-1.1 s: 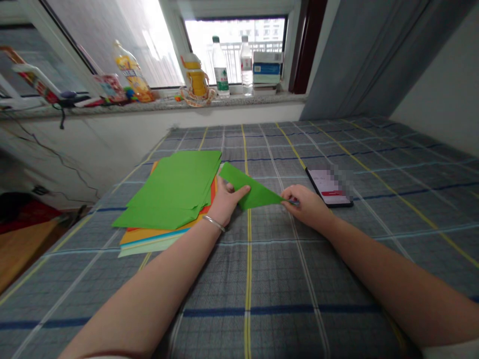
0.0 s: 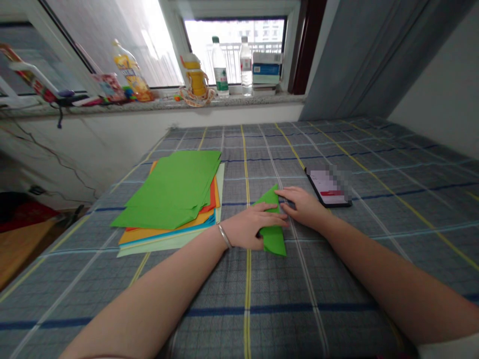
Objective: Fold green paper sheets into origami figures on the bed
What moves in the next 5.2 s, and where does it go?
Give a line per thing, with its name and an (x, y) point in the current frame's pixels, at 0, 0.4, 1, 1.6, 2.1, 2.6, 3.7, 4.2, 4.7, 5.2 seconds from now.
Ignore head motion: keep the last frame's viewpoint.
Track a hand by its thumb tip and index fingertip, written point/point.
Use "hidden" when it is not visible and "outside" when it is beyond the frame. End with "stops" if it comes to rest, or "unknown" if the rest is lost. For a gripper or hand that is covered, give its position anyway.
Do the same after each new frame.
folded green origami paper: (271, 219) (263, 209) (263, 208) (256, 205) stops
left hand: (268, 242)/(289, 227) (260, 222)/(278, 208) (265, 223)/(275, 206) (269, 215)/(269, 201) (267, 213)/(272, 203) (264, 213)/(272, 212) (265, 212)/(272, 211) (264, 213)/(270, 211) (265, 213)/(274, 209) (265, 214)/(274, 208)
right hand: (283, 204)/(273, 194) (282, 205)/(273, 193) (281, 205)/(273, 197) (279, 219)/(271, 203) (281, 207)/(271, 201) (284, 203)/(272, 196) (277, 210)/(277, 210) (277, 207)/(276, 204) (279, 205)/(275, 196) (281, 207)/(274, 195)

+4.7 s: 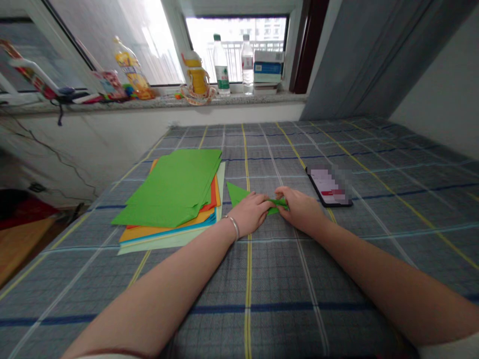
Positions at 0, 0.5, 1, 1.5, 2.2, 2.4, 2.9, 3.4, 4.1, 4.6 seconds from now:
left hand: (266, 212)/(275, 208) (267, 213)/(275, 207) (268, 215)/(276, 214) (264, 215)/(270, 217) (264, 215)/(272, 217) (266, 216)/(272, 217) (265, 215)/(270, 218) (262, 214)/(273, 207) (265, 207)/(269, 196) (263, 204)/(278, 194)
right hand: (280, 205)/(276, 195) (282, 206)/(276, 195) (282, 208)/(276, 199) (288, 211)/(278, 210) (279, 210)/(275, 203) (284, 209)/(277, 198) (288, 206)/(280, 196) (277, 204)/(283, 206) (276, 215)/(278, 200) (277, 210)/(282, 206)

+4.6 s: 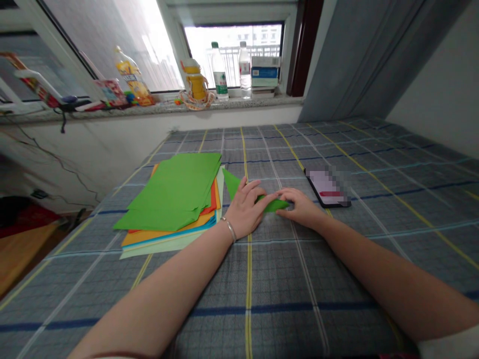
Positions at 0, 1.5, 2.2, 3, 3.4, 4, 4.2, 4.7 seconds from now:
folded green origami paper: (253, 196) (278, 201) stops
left hand: (261, 206)/(276, 195) (266, 222)/(274, 210) (257, 218)/(272, 211) (266, 219)/(271, 222) (265, 222)/(271, 225) (255, 224)/(261, 231) (254, 224)/(256, 232) (270, 224)/(271, 217)
right hand: (276, 212)/(281, 207) (280, 220)/(276, 221) (270, 219)/(272, 219) (274, 212)/(276, 215) stops

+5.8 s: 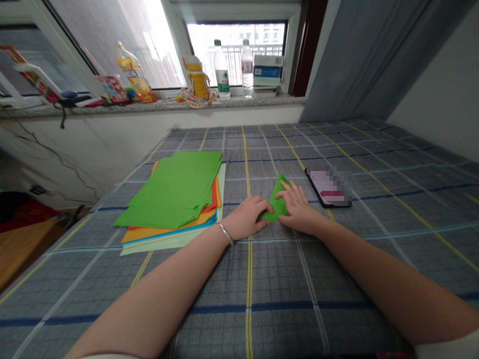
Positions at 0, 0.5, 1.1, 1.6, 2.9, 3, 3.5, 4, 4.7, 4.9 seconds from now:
folded green origami paper: (279, 200) (279, 202) (279, 201) (280, 209) (271, 193) (274, 193) (275, 195) (273, 198) (271, 201) (273, 204)
left hand: (267, 223)/(272, 215) (266, 214)/(270, 212) (267, 216)/(270, 201) (270, 212)/(269, 213) (275, 206)/(271, 185) (276, 209)/(272, 184) (278, 212)/(273, 181) (263, 210)/(270, 179) (258, 199)/(263, 186) (255, 202)/(262, 188)
right hand: (283, 216)/(277, 201) (289, 213)/(280, 198) (281, 206)/(282, 183) (284, 199)/(279, 184) (275, 206)/(274, 182) (275, 207)/(272, 183) (275, 206)/(272, 181) (286, 203)/(272, 183) (287, 198)/(278, 187) (292, 200)/(285, 189)

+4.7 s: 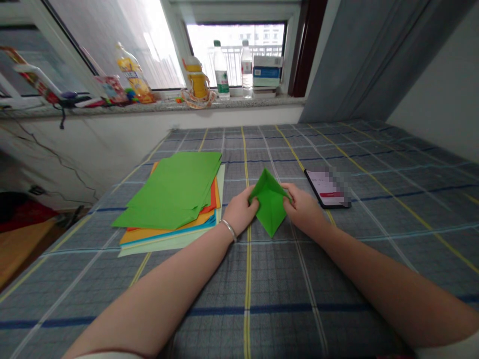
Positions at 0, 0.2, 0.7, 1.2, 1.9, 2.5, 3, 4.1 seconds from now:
folded green origami paper: (270, 201) (272, 205) (273, 207) (273, 207) (272, 210) stops
left hand: (256, 200)/(262, 187) (254, 203)/(261, 189) (256, 201)/(265, 191) (254, 208)/(263, 193) (253, 208)/(263, 196) (265, 213)/(267, 198) (272, 219)/(270, 198) (272, 218)/(267, 197)
right hand: (286, 199)/(277, 188) (290, 200)/(283, 190) (289, 200)/(281, 194) (296, 204)/(288, 200) (286, 211)/(286, 214) (291, 212)/(284, 213) (276, 211)/(269, 201) (275, 209)/(271, 192)

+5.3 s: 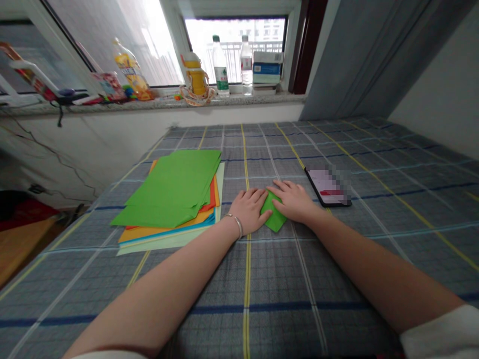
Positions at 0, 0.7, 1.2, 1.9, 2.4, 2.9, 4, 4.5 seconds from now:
left hand: (272, 211)/(269, 193) (274, 203)/(269, 188) (276, 207)/(268, 187) (274, 221)/(264, 190) (276, 231)/(268, 196) (276, 219)/(269, 196) (263, 216)/(248, 210) (253, 203)/(248, 202)
right hand: (274, 200)/(268, 188) (273, 202)/(270, 188) (282, 210)/(279, 197) (284, 216)/(290, 210) (273, 225)/(274, 197) (272, 231)/(275, 194) (281, 214)/(295, 213) (293, 206)/(297, 208)

